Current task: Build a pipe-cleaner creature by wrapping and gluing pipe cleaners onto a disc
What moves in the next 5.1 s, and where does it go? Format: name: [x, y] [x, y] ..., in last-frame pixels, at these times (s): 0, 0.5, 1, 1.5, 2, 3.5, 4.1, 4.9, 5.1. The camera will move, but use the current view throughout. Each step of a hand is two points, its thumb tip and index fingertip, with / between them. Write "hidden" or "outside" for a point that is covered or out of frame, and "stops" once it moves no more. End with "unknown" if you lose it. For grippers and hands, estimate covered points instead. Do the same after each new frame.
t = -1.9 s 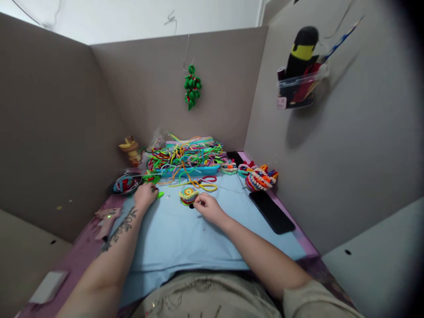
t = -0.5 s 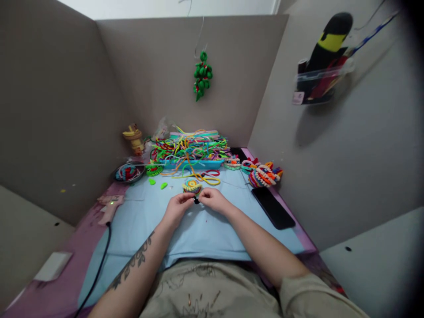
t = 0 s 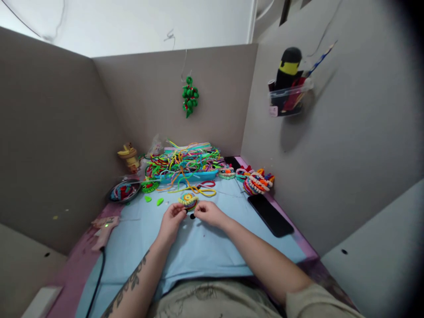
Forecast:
flat black disc: [192, 216] [195, 213] [180, 186] [165, 202] [163, 202] stops
shiny black craft eye: [185, 208] [178, 185] [176, 193] [160, 196] hidden [156, 200] stops
small black craft eye piece: hidden hidden hidden hidden hidden hidden [131, 177] [172, 195] [170, 194]
left hand: [187, 210]/[183, 206] [178, 185]/[178, 183] [178, 195]/[178, 192] [159, 195]/[164, 192] [157, 199]/[162, 198] [135, 193]/[135, 193] [135, 177]/[134, 180] [172, 194]/[173, 195] [159, 198]/[160, 195]
right hand: [196, 214]/[195, 216] [198, 211]/[199, 215] [183, 183]/[183, 186] [167, 199]/[168, 202] [164, 197]/[166, 200] [177, 180]/[178, 184] [181, 172]/[182, 177] [174, 194]/[172, 197] [174, 193]/[173, 197]

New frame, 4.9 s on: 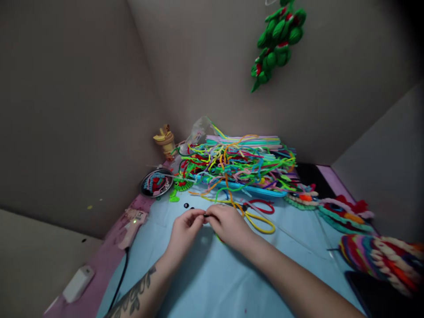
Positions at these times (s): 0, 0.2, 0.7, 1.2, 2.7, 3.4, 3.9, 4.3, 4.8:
shiny black craft eye: [186, 205] [186, 205] [186, 208] [214, 203] [214, 203] [174, 190] [171, 195] [185, 207] [185, 206]
small black craft eye piece: [205, 216] [204, 216] [206, 213] [218, 209] [217, 205] hidden hidden hidden hidden
left hand: [205, 217]/[207, 215] [188, 214]/[190, 207] [186, 209]/[188, 208] [214, 204]/[213, 199] [218, 207]/[213, 202] [177, 193]/[175, 189] [175, 197]/[173, 194] [187, 207]/[189, 207] [183, 184]/[186, 184]
right hand: [209, 218]/[206, 221] [209, 217]/[207, 221] [212, 213]/[209, 216] [224, 208]/[221, 213] [221, 203]/[220, 206] [213, 213]/[208, 210] [219, 205]/[217, 206] [232, 192]/[230, 195] [233, 192]/[231, 195]

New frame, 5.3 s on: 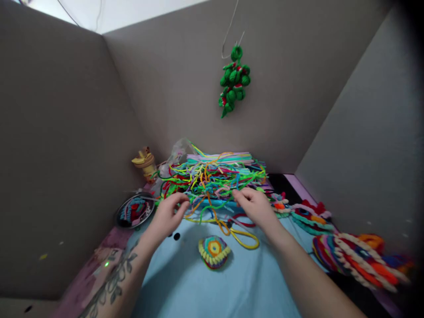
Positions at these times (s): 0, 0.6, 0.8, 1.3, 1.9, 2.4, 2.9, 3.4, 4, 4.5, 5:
small black craft eye piece: hidden hidden hidden hidden hidden hidden hidden hidden hidden [207, 249] [214, 294]
bunch of colorful pipe cleaners: [213, 179] [215, 171] [217, 161] [218, 159] [220, 159] [220, 161] [219, 161] [219, 160] [216, 164] [213, 170] [213, 170]
left hand: [188, 202]/[189, 203] [197, 176]/[204, 169] [196, 167]/[203, 160] [195, 163]/[200, 157] [196, 170]/[200, 163] [197, 183]/[202, 164] [195, 174]/[202, 171] [193, 175]/[200, 171] [194, 175]/[199, 169] [207, 257]/[214, 251] [209, 301]/[215, 295]
right hand: [233, 191]/[239, 207] [228, 188]/[219, 182] [231, 174]/[220, 166] [223, 172]/[216, 168] [207, 194]/[207, 190] [206, 188]/[202, 178] [204, 193]/[198, 195] [202, 194]/[201, 195] [211, 193]/[213, 192] [216, 251]/[214, 255] [222, 302]/[219, 293]

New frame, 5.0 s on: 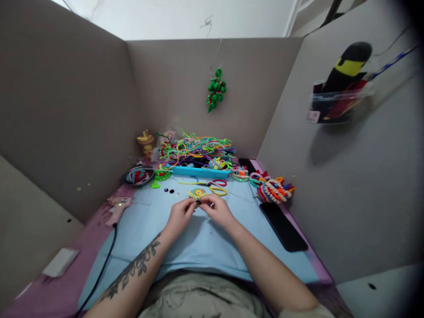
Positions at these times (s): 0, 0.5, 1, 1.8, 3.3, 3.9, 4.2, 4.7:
small black craft eye piece: [198, 202] [204, 203] [203, 205] [203, 205] [205, 212] [202, 204] [202, 205] [207, 215]
left hand: [195, 204]/[198, 205] [201, 206]/[204, 205] [199, 208]/[203, 207] [203, 208]/[204, 208] [203, 212]/[205, 213] [201, 208]/[203, 206] [201, 209]/[201, 207] [203, 214]/[207, 213]
right hand: [202, 204]/[200, 202] [207, 205]/[201, 201] [207, 205]/[201, 202] [206, 202]/[206, 204] [205, 213]/[208, 214] [203, 203]/[205, 205] [203, 203]/[206, 207] [205, 218]/[209, 219]

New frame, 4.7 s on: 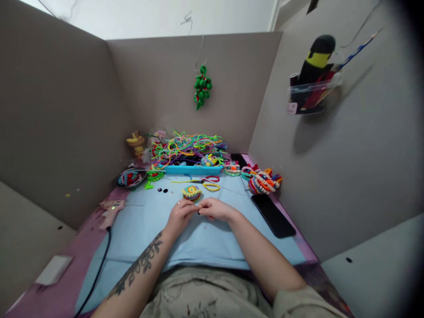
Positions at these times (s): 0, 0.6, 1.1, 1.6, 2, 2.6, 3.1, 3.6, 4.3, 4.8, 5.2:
small black craft eye piece: [199, 211] [193, 201] [195, 209] [193, 200] [194, 200] [195, 199] [197, 202] [195, 201] [194, 204] [193, 200] [197, 209]
left hand: [195, 210]/[199, 209] [190, 204]/[193, 202] [193, 208]/[196, 206] [191, 205]/[192, 204] [194, 206]/[192, 200] [189, 204]/[193, 199] [193, 207]/[195, 203] [191, 204]/[193, 204] [189, 201]/[190, 205] [190, 202]/[190, 206] [195, 209]/[194, 214]
right hand: [197, 214]/[201, 215] [192, 200]/[195, 203] [197, 211]/[200, 213] [194, 202]/[194, 203] [195, 197]/[198, 200] [197, 197]/[201, 200] [196, 201]/[199, 203] [197, 199]/[200, 201] [196, 206]/[194, 206] [195, 200]/[198, 203] [198, 211]/[197, 214]

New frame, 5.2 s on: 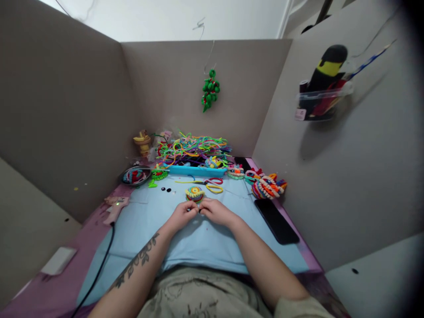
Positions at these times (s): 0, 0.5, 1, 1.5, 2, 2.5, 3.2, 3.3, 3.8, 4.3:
small black craft eye piece: [200, 209] [197, 200] [198, 207] [197, 201] [197, 204] [198, 204] [197, 201] [197, 201] [197, 206] [197, 205]
left hand: [198, 210]/[198, 214] [196, 204]/[196, 207] [197, 208]/[196, 208] [194, 202]/[195, 204] [194, 204]/[197, 204] [197, 205]/[197, 205] [196, 203]/[195, 205] [196, 205]/[196, 204] [194, 205]/[196, 206] [196, 205]/[196, 208]
right hand: [202, 212]/[200, 215] [198, 202]/[200, 203] [198, 211]/[200, 213] [197, 202]/[200, 205] [197, 205]/[201, 208] [199, 206]/[203, 209] [197, 202]/[200, 205] [198, 202]/[202, 205] [197, 206]/[201, 209] [197, 206]/[202, 209]

